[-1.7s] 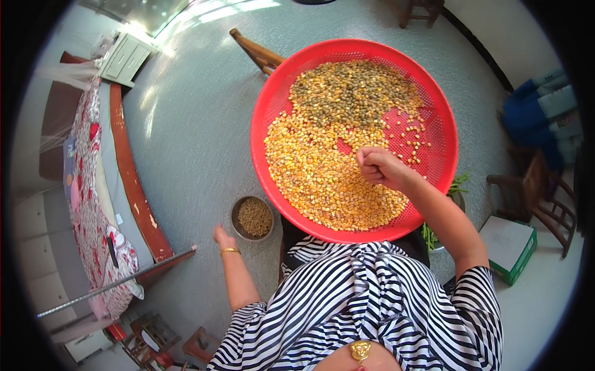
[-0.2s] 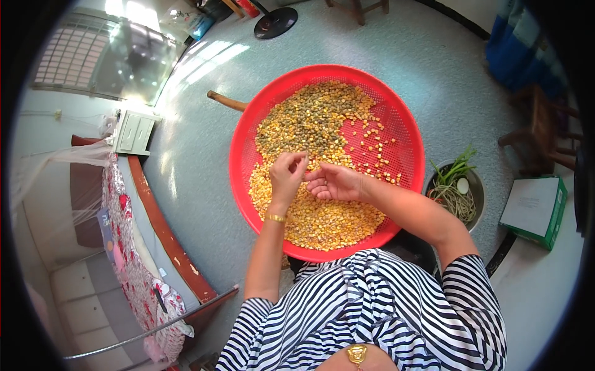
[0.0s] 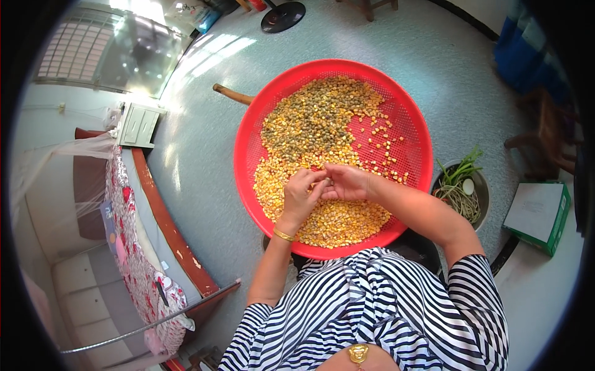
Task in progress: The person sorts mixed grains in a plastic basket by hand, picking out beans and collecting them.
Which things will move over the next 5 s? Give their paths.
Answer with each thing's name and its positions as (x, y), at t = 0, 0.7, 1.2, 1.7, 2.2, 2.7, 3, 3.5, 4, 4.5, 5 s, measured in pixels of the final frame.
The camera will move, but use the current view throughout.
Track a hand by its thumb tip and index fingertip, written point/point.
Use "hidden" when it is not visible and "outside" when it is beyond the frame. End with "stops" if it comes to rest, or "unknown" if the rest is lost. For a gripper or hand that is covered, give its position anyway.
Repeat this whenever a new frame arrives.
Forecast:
left hand: (323, 178)/(322, 172) (328, 149)/(324, 147) (318, 175)/(317, 171) (327, 153)/(324, 149) (321, 164)/(317, 162) (321, 163)/(320, 160) (330, 152)/(326, 150) (319, 166)/(316, 164) (327, 155)/(326, 152) (328, 154)/(325, 154) (326, 166)/(325, 163)
right hand: (325, 162)/(315, 177) (323, 178)/(316, 188) (325, 176)/(314, 182) (322, 179)/(316, 189) stops

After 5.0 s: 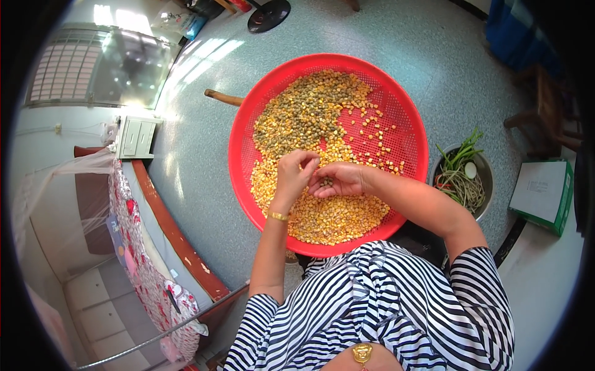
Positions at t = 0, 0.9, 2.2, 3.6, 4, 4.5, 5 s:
left hand: (317, 160)/(316, 157) (314, 174)/(311, 172) (346, 147)/(344, 143) (322, 149)/(319, 146) (321, 170)/(319, 165) (342, 142)/(339, 139) (317, 166)/(315, 163)

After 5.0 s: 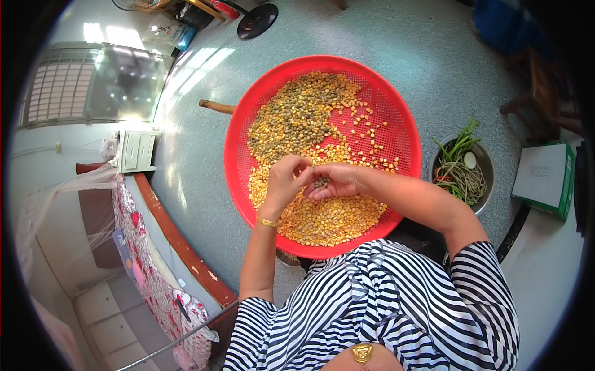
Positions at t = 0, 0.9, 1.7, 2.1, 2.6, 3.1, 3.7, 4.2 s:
left hand: (310, 169)/(307, 165) (339, 135)/(337, 130) (316, 153)/(315, 149) (332, 132)/(330, 131) (313, 161)/(310, 158) (325, 134)/(322, 132) (318, 136)/(315, 135) (318, 163)/(316, 162)

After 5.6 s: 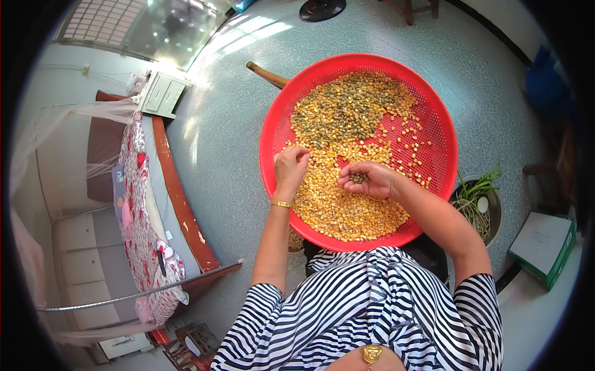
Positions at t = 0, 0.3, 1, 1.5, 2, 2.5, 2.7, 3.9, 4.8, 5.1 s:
left hand: (307, 155)/(306, 151) (319, 148)/(316, 146) (339, 159)/(336, 158) (327, 146)/(323, 146) (329, 156)/(327, 153) (315, 144)/(313, 144) (316, 144)/(314, 145) (335, 138)/(331, 136) stops

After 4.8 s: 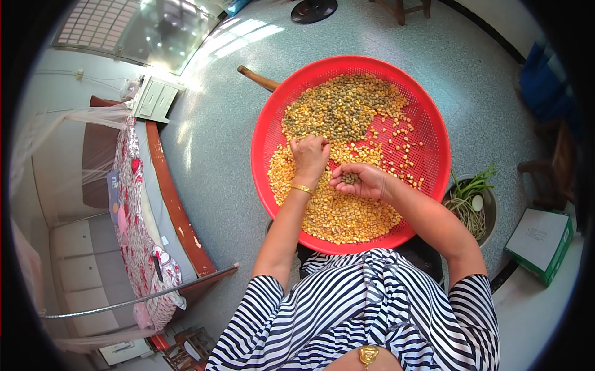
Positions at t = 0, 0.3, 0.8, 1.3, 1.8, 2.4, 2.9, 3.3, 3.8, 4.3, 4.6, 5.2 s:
left hand: (327, 144)/(325, 145) (328, 142)/(325, 143) (327, 155)/(326, 151) (331, 138)/(331, 137) (332, 138)/(329, 137) (336, 156)/(332, 156) (336, 142)/(333, 141) (331, 151)/(328, 149) (332, 138)/(331, 136) (327, 138)/(323, 137) (332, 154)/(330, 152) (339, 137)/(336, 136)

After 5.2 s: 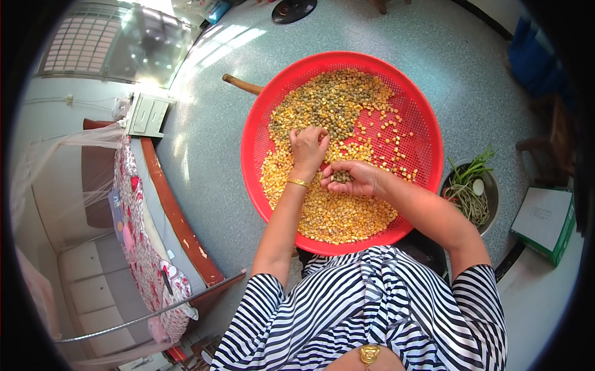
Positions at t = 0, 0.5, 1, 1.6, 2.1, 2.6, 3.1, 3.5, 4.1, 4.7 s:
left hand: (328, 136)/(325, 135) (331, 164)/(328, 162) (327, 134)/(326, 133) (330, 160)/(328, 158) (329, 141)/(328, 141) (326, 158)/(323, 157) (331, 142)/(328, 140) (334, 136)/(330, 134) (325, 150)/(323, 148) (332, 134)/(329, 134)

